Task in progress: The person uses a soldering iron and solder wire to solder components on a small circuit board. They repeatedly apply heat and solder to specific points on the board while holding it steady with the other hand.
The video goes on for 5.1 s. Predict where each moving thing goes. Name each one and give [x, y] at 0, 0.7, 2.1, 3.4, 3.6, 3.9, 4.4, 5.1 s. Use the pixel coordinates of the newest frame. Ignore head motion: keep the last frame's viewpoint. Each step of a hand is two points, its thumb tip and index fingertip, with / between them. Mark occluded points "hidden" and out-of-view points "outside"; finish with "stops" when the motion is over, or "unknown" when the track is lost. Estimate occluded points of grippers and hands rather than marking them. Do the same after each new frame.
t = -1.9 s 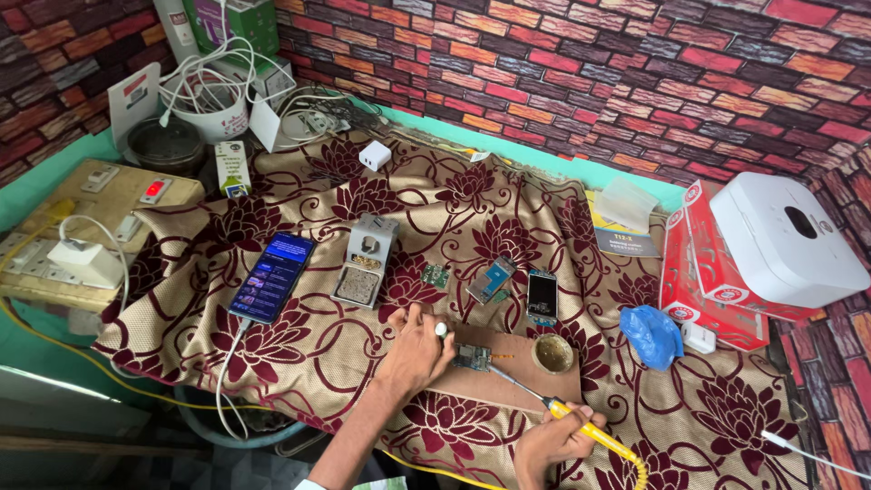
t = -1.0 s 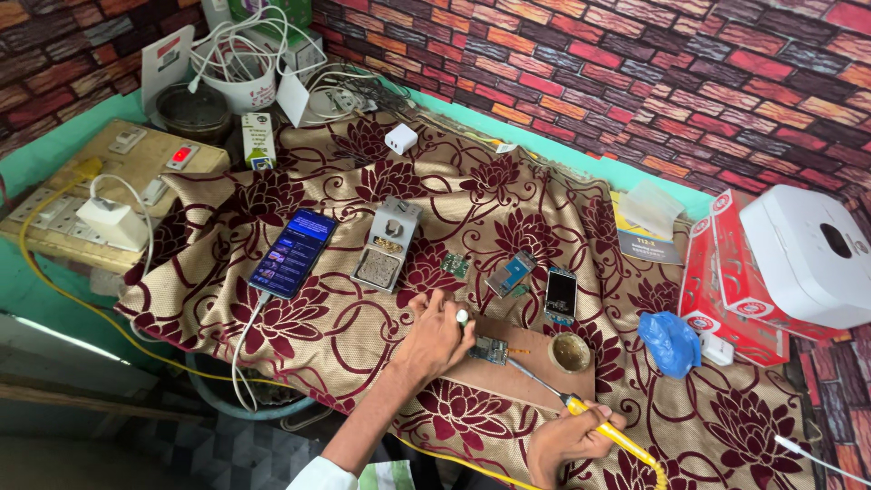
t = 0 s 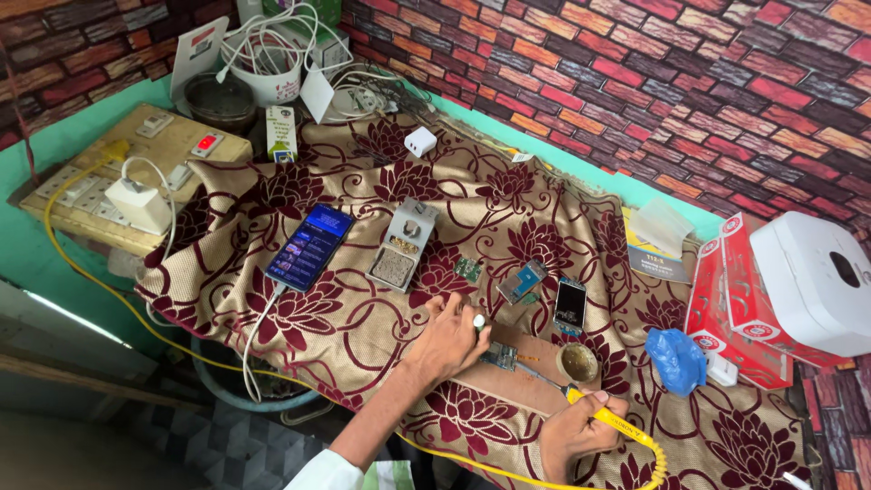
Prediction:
yellow soldering iron: [576, 396] [577, 389] [574, 378] [571, 356] [575, 353] [572, 353] [578, 377] [582, 413]
right hand: [602, 391]/[587, 404] [597, 376]/[587, 392] [592, 363]/[582, 381] [582, 347]/[572, 344] [579, 351]/[586, 349] [572, 347]/[591, 346] [583, 368]/[591, 378] [617, 423]/[606, 425]

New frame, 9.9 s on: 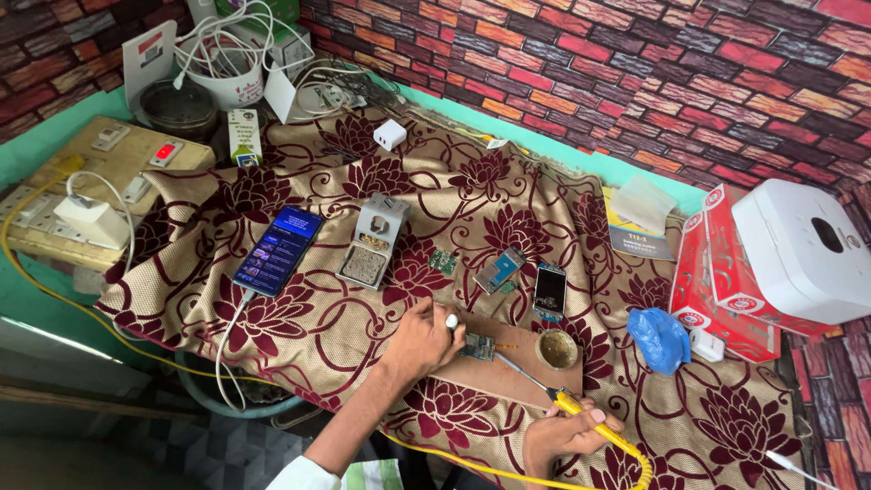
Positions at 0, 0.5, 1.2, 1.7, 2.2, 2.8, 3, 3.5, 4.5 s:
yellow soldering iron: [566, 403] [566, 404] [564, 401] [569, 399] [556, 385] [548, 360] [551, 376] [570, 398] [569, 404]
right hand: [602, 408]/[591, 412] [601, 410]/[592, 410] [599, 407]/[590, 409] [604, 405]/[593, 406] [579, 379]/[565, 395] [550, 356]/[555, 357] [559, 369]/[563, 372] [605, 404]/[591, 406] [605, 411]/[590, 409]

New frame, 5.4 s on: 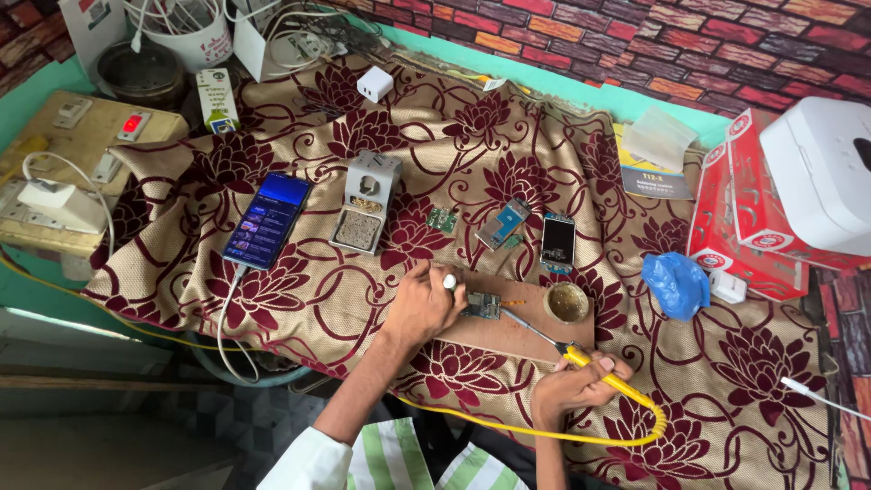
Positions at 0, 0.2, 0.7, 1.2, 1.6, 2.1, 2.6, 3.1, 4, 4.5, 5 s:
small white-capped hand tool: [449, 284] [450, 286] [448, 287] [450, 286] [437, 293] [417, 304] [391, 318] [429, 281] [430, 292] [457, 278] [445, 277]
left hand: [463, 286]/[449, 276] [462, 286]/[449, 274] [461, 288]/[446, 272] [460, 286]/[446, 278] [480, 293]/[468, 289] [495, 331]/[485, 325] [407, 314]/[407, 320] [438, 282]/[422, 279] [442, 293]/[430, 293] [462, 285]/[451, 277] [454, 281]/[449, 275]

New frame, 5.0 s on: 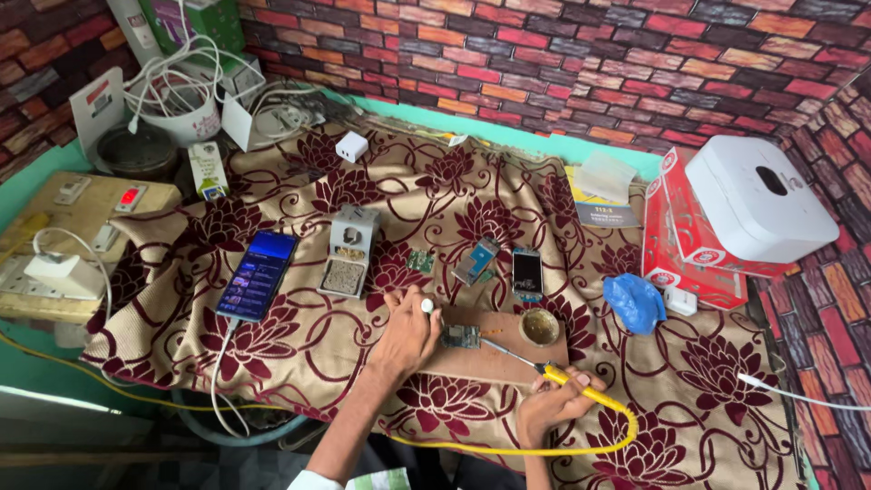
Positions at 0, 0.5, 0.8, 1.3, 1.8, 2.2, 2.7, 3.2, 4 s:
small white-capped hand tool: [427, 308] [431, 313] [439, 324] [432, 319] [430, 319] [433, 323] [432, 319] [435, 324] [440, 327]
left hand: [436, 310]/[431, 306] [441, 318]/[434, 310] [447, 325]/[434, 318] [442, 322]/[436, 318] [438, 321]/[433, 313] [441, 325]/[433, 318] [440, 325]/[430, 318] [444, 324]/[435, 318] [447, 325]/[435, 320]

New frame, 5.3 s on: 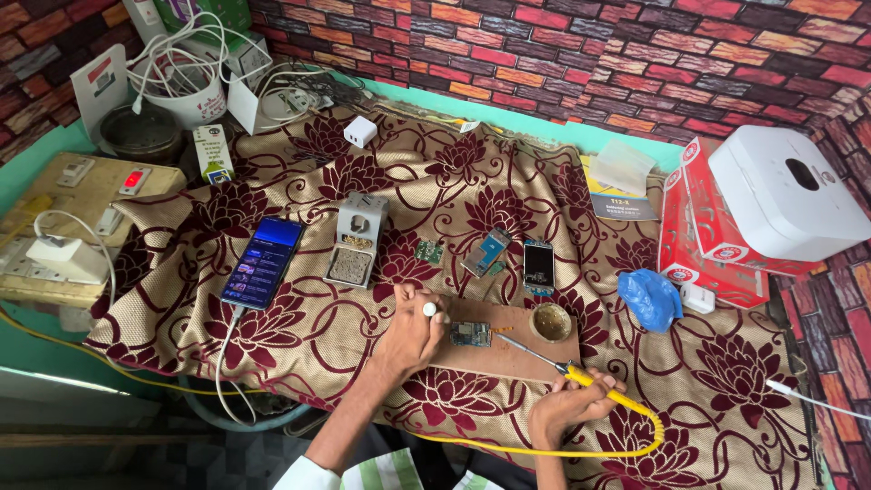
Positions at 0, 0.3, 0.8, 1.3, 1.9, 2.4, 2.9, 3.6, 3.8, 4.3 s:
yellow soldering iron: [578, 376] [581, 377] [581, 377] [580, 377] [578, 381] [578, 382] [581, 379] [576, 379] [574, 378] [539, 365]
small white-capped hand tool: [431, 310] [459, 304] [433, 309] [428, 316] [423, 313] [428, 319] stops
left hand: [439, 313]/[441, 311] [464, 310]/[457, 308] [439, 311]/[440, 311] [434, 312]/[432, 309] [426, 318]/[430, 320] [436, 323]/[435, 318] [432, 320]/[435, 316] [434, 322]/[433, 319] stops
right hand: [610, 379]/[601, 377] [608, 381]/[603, 377] [610, 384]/[603, 379] [608, 383]/[606, 376] [608, 385]/[605, 377] [607, 384]/[606, 380] [610, 382]/[604, 378] [602, 380]/[598, 374] [604, 375]/[594, 375] [543, 352]/[544, 356]

